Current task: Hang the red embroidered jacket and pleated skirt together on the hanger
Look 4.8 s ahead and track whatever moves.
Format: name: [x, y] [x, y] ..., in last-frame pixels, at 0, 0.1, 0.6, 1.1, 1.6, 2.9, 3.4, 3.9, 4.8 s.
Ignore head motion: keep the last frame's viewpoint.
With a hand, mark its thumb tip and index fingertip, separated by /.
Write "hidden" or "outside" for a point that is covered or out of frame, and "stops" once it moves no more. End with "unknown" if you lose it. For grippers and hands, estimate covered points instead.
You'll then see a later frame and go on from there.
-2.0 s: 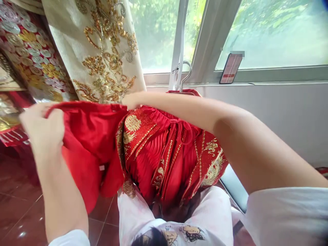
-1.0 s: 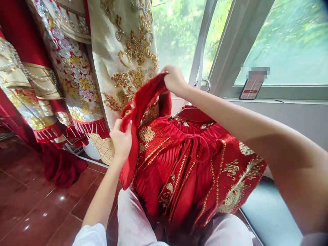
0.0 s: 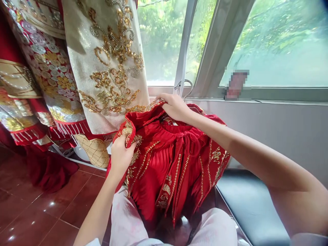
red jacket with gold phoenix embroidery: [134, 126] [132, 128] [127, 148] [129, 150] [121, 169] [125, 143] [130, 141] [121, 132] [121, 133]
red pleated skirt: [172, 167] [172, 167] [172, 167] [172, 167] [172, 167] [171, 161] [178, 167] [175, 169] [176, 175]
dark red hanger with metal hook: [191, 109] [191, 109] [191, 109] [191, 109] hidden [180, 110] [195, 118] [190, 126] [196, 141]
red top with multicolour embroidery: hidden hidden hidden hidden hidden [242, 166] [227, 132] [216, 132] [203, 131]
left hand: [134, 141]/[132, 137] [133, 141]/[131, 136] [138, 158]/[136, 150] [153, 150]/[142, 145] [138, 132]/[133, 127] [133, 117]/[128, 119] [139, 120]/[134, 120] [130, 127]/[125, 127] [132, 134]/[125, 133]
right hand: [165, 106]/[154, 103] [163, 109]/[152, 104] [160, 118]/[150, 117] [156, 117]/[149, 117] [170, 105]/[166, 106] [206, 113]/[211, 122] [214, 109]/[219, 115] [215, 103]/[219, 107] [212, 98]/[217, 108]

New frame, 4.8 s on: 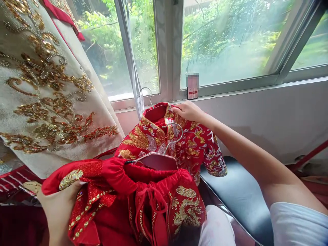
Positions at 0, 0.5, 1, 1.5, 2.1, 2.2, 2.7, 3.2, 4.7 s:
red jacket with gold phoenix embroidery: [69, 178] [75, 180] [76, 189] [79, 181] [80, 167] [73, 171] [83, 167] [89, 162] [70, 170]
red pleated skirt: [146, 208] [146, 214] [148, 222] [149, 214] [142, 204] [141, 207] [145, 200] [147, 192] [144, 187]
dark red hanger with metal hook: [158, 161] [164, 170] [170, 177] [156, 159] [142, 133] [142, 135] [148, 131] [152, 118] [142, 130]
red top with multicolour embroidery: [172, 140] [174, 147] [172, 148] [168, 145] [168, 145] [168, 145] hidden hidden hidden
left hand: [87, 173]/[77, 174] [93, 178]/[82, 174] [92, 187]/[82, 181] [93, 174]/[84, 178] [85, 158]/[78, 165] [84, 164]/[76, 170] [93, 159]/[88, 162] [96, 143]/[91, 146] unknown
right hand: [171, 107]/[179, 114] [170, 120]/[178, 128] [167, 122]/[173, 128] [171, 171]/[164, 165] [154, 140]/[167, 144] [153, 145]/[166, 148] [162, 136]/[172, 141] [166, 127]/[179, 131] [104, 125]/[98, 123]

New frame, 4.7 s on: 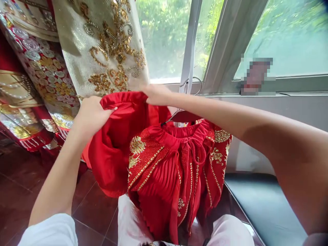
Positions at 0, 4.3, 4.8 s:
red jacket with gold phoenix embroidery: [115, 137] [162, 145] [149, 145]
red pleated skirt: [177, 171] [199, 182] [186, 176]
dark red hanger with metal hook: [184, 116] [184, 114] [177, 113]
right hand: [147, 103]/[141, 100] [299, 89]/[299, 70] [241, 153]/[239, 152]

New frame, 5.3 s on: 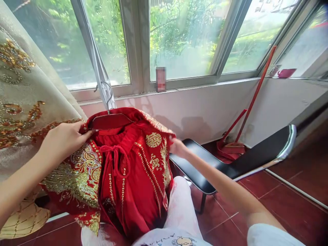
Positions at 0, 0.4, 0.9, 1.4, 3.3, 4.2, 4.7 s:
red jacket with gold phoenix embroidery: [77, 178] [74, 182] [76, 163] [75, 189] [157, 159] [105, 170] [102, 176]
red pleated skirt: [131, 181] [137, 178] [137, 185] [144, 189] [134, 206] [140, 193] [143, 187]
left hand: [94, 130]/[87, 129] [91, 131]/[87, 129] [132, 136]/[126, 122] [149, 126]/[152, 120] [112, 217]/[106, 236] [108, 241]/[114, 239] [118, 224]/[120, 219]
right hand: [162, 138]/[161, 140] [218, 108]/[215, 106] [169, 139]/[166, 122] [185, 120]/[172, 111] [179, 168]/[175, 171] unknown

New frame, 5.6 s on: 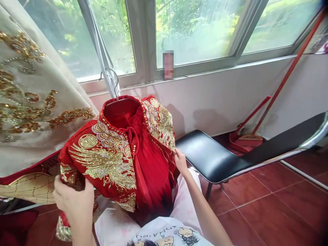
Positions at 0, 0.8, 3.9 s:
red jacket with gold phoenix embroidery: [110, 157] [185, 123] [156, 153]
red pleated skirt: [151, 174] [148, 149] [173, 200]
left hand: [88, 174]/[62, 171] [161, 166]/[167, 153] unknown
right hand: [176, 153]/[173, 147] [277, 133]/[265, 122] [215, 151]/[215, 156]

